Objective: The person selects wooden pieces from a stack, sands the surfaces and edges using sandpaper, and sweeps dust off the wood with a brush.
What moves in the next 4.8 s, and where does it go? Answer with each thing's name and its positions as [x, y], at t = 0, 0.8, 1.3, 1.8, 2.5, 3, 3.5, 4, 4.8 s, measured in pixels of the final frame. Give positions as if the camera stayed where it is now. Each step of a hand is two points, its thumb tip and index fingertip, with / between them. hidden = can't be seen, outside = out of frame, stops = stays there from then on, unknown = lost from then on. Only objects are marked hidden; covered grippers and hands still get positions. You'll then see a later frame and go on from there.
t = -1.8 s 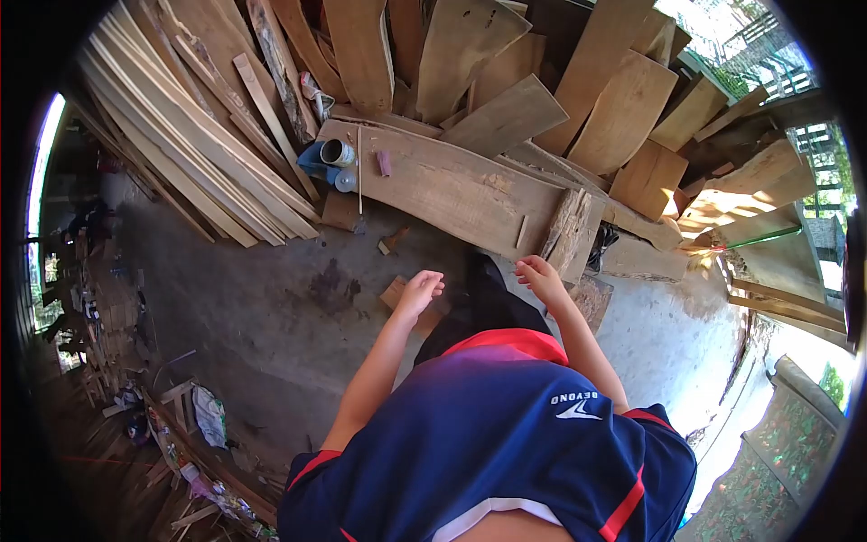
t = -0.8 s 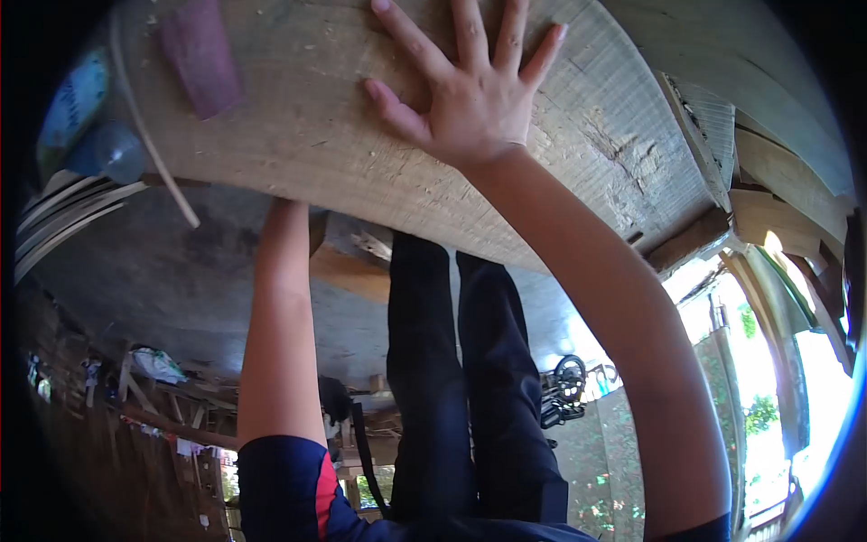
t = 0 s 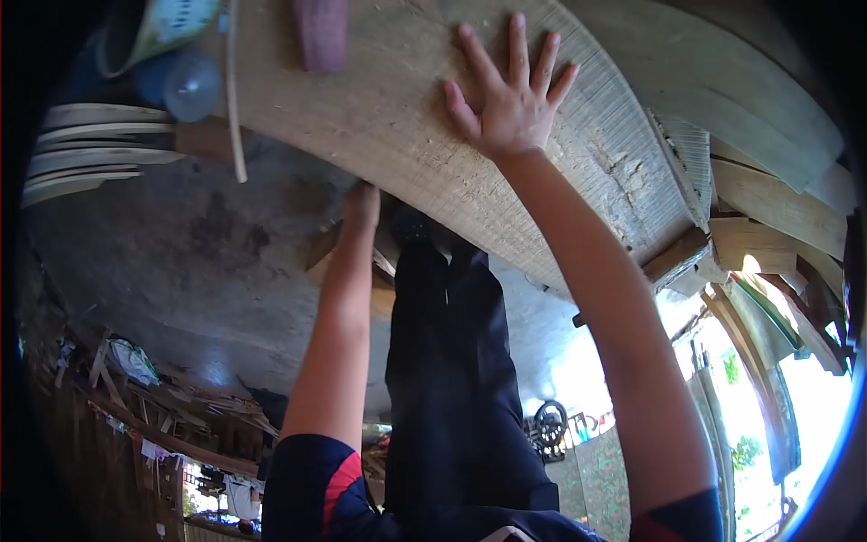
paintbrush with orange handle: hidden [460, 252] [704, 199] [716, 106] [515, 55] outside [433, 34] stops
short grey-brown rectangular board: [718, 88] [718, 88] [718, 88] [718, 88] [718, 88] [718, 88] [718, 88] [736, 103] [750, 82]
left hand: [372, 186]/[370, 175] [445, 279]/[454, 254] [698, 241]/[710, 215] [722, 145]/[711, 117] [454, 156]/[507, 111] [386, 79]/[384, 33] unknown
right hand: [445, 87]/[460, 35] [531, 359]/[544, 342] [550, 351]/[550, 343] [581, 347]/[574, 340] [556, 355]/[550, 348] [538, 363]/[531, 353] [571, 362]/[557, 354] [565, 363]/[550, 349] [582, 369]/[571, 356]

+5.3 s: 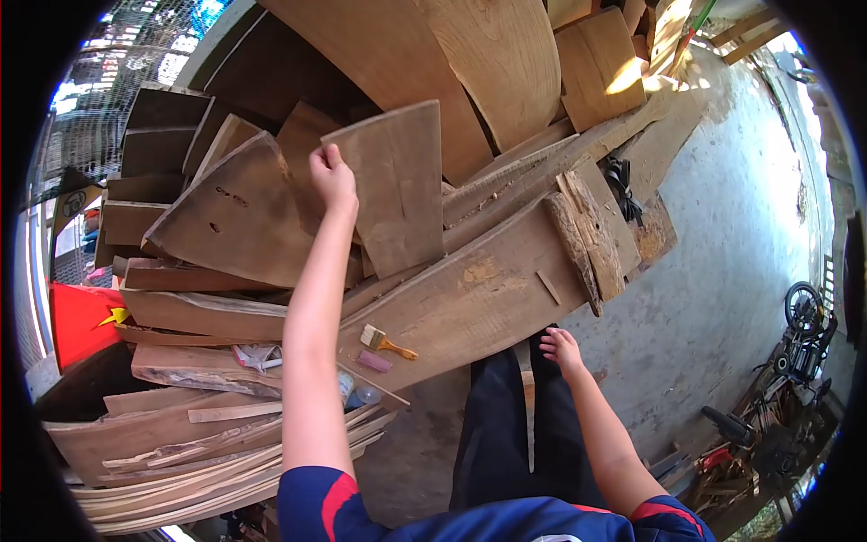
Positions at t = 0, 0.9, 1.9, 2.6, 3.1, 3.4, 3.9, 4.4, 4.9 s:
short grey-brown rectangular board: [396, 187] [427, 159] stops
long narrow pale wooden slat: [233, 412] [233, 412] [233, 412] [233, 412] [233, 412] [252, 419] [256, 417] [274, 450] [269, 493]
left hand: [331, 144]/[331, 147] [384, 210]/[388, 206] [411, 460]/[412, 453] [338, 478]/[341, 476] [233, 468]/[232, 464] [209, 429]/[194, 425] [200, 418]/[184, 415] [220, 453]/[215, 456] [239, 519]/[238, 519]
right hand: [555, 329]/[548, 329] [555, 333]/[553, 335] [502, 366]/[506, 358] [504, 412]/[513, 405] [442, 439]/[448, 431] [532, 454]/[540, 446] [533, 499]/[542, 493] [499, 473]/[508, 465] [468, 479]/[478, 465]

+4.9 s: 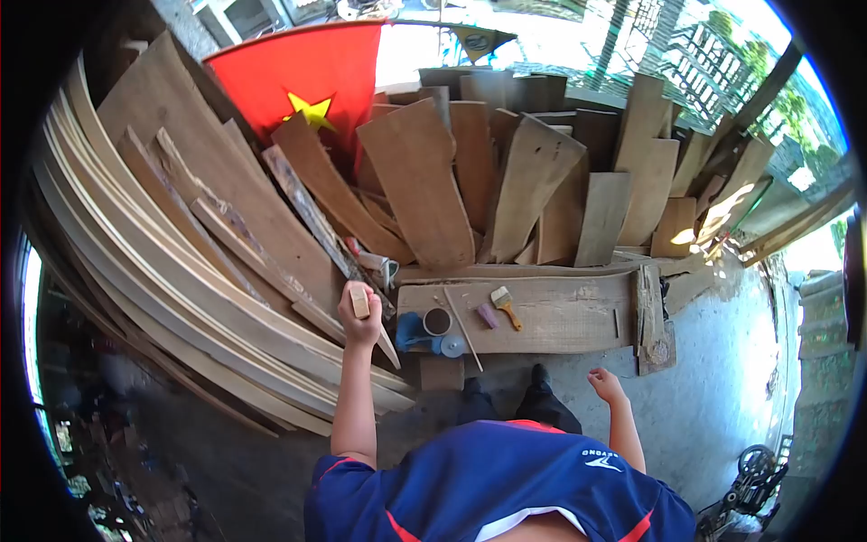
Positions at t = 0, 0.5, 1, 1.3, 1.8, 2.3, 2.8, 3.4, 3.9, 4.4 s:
long narrow pale wooden slat: [375, 325] [567, 270] [655, 242] [713, 272] [691, 320] [657, 301] [637, 291] [668, 310] [707, 304] [700, 295]
purple sandpaper piece: [488, 316] [488, 316] [488, 316] [488, 316] [488, 316] [488, 316] [488, 309] [515, 305] [662, 264] [661, 290]
left hand: [373, 295]/[369, 294] [726, 228]/[690, 223] [740, 214]/[733, 213] [769, 294]/[761, 235] [519, 331]/[513, 335] [488, 346]/[483, 354] [493, 312]/[486, 305] [513, 306]/[513, 306] [649, 256]/[638, 243] [653, 268]/[650, 264]
right hand: [589, 376]/[592, 372] [631, 348]/[631, 346] [649, 321]/[645, 320] [715, 301]/[731, 263] [759, 312]/[765, 292] [746, 279]/[763, 242] [756, 246]/[752, 225] [776, 300]/[777, 276] [761, 279]/[763, 258] [755, 279]/[754, 255]

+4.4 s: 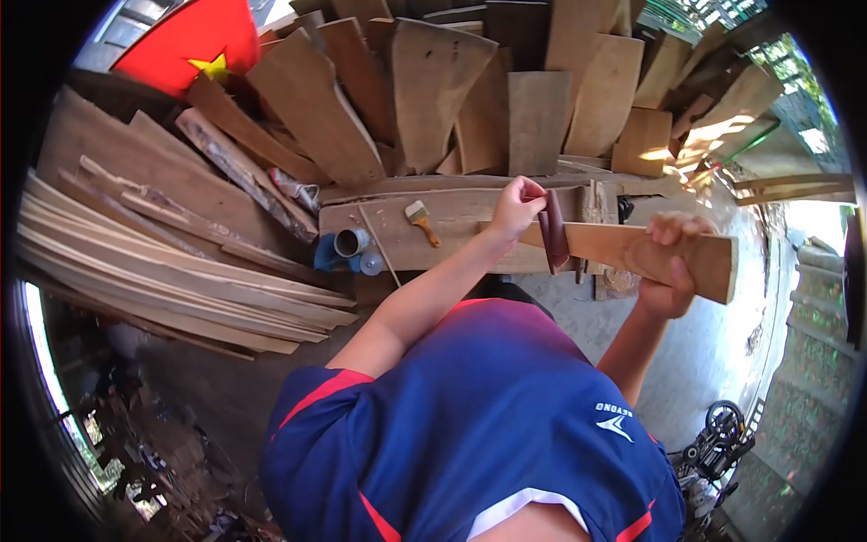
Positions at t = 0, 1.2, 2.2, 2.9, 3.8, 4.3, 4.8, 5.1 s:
long narrow pale wooden slat: [616, 247] [554, 249] [576, 280] [584, 290] [592, 284] [591, 277] [610, 269] [601, 270]
purple sandpaper piece: [553, 230] [501, 216] [529, 232] [526, 234] [529, 228] [543, 229] [581, 240] [538, 225]
left hand: [545, 198]/[542, 193] [499, 217]/[505, 215] [515, 266]/[532, 227] [518, 231]/[524, 236] [528, 228]/[529, 230] [541, 231]/[547, 232] [569, 239]/[582, 238] [541, 225]/[548, 229]
right hand: [676, 268]/[688, 223] [628, 286]/[649, 234] [622, 311]/[643, 269] [620, 323]/[645, 285] [632, 315]/[663, 280] [628, 301]/[660, 265] [647, 282]/[676, 254] [644, 281]/[671, 250]

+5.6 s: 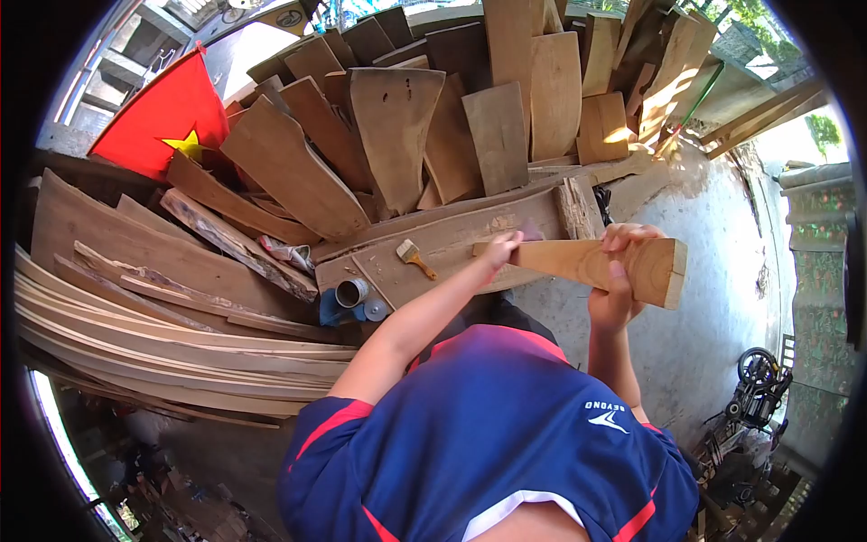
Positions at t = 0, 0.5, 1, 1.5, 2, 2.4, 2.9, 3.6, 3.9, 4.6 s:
long narrow pale wooden slat: [576, 260] [573, 271] [577, 275] [578, 262] [558, 239] [570, 230] [557, 237] [566, 247] [582, 233] [577, 229]
purple sandpaper piece: [520, 240] [519, 243] [511, 234] [508, 231] [498, 225] [521, 213] [524, 212] [508, 226] [522, 222] [528, 213]
left hand: [521, 231]/[530, 237] [520, 233]/[527, 241] [507, 231]/[515, 238] [507, 226]/[517, 233] [497, 223]/[507, 230] [516, 220]/[529, 225] [517, 217]/[522, 216] [503, 228]/[511, 226] [511, 226]/[519, 221] [522, 223]/[531, 225]
right hand: [613, 268]/[633, 231] [597, 278]/[619, 244] [599, 280]/[613, 247] [598, 252]/[613, 224] [582, 224]/[593, 192] [593, 216]/[601, 180] [565, 230]/[576, 194] [577, 246]/[585, 206] [599, 230]/[605, 188] [589, 212]/[603, 189]

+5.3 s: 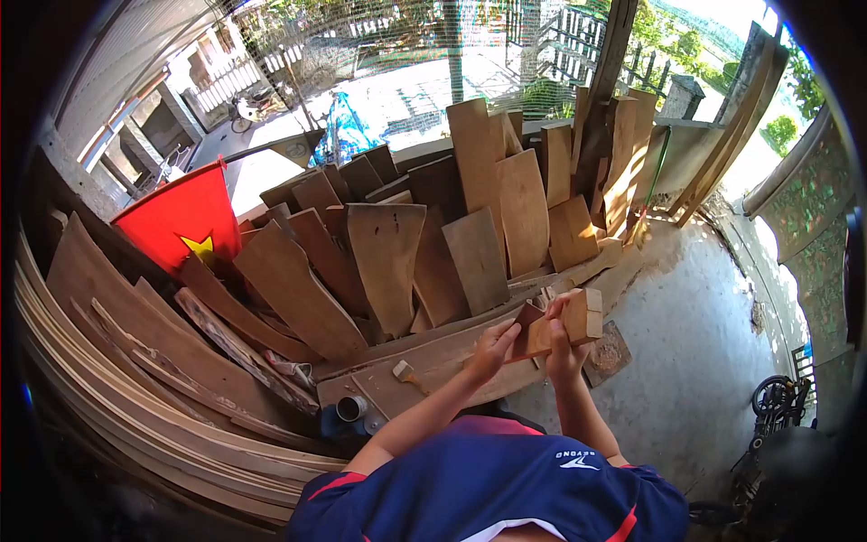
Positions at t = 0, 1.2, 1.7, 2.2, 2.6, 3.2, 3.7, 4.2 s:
long narrow pale wooden slat: [545, 333] [526, 357] [522, 351] [526, 346] [524, 345] [524, 334] [514, 335] [499, 332]
purple sandpaper piece: [524, 325] [481, 348] [484, 349] [489, 340] [492, 333] [497, 323] [483, 326] [465, 322]
left hand: [517, 324]/[528, 324] [487, 338]/[497, 343] [495, 336]/[506, 340] [499, 337]/[512, 340] [496, 341]/[511, 340] [493, 323]/[501, 322] [492, 324]/[488, 331] [472, 333]/[474, 315]
right hand: [553, 322]/[563, 302] [519, 370]/[510, 349] [513, 364]/[502, 347] [515, 362]/[504, 344] [511, 360]/[503, 343] [528, 333]/[527, 306] [505, 342]/[497, 313] [483, 341]/[483, 314]

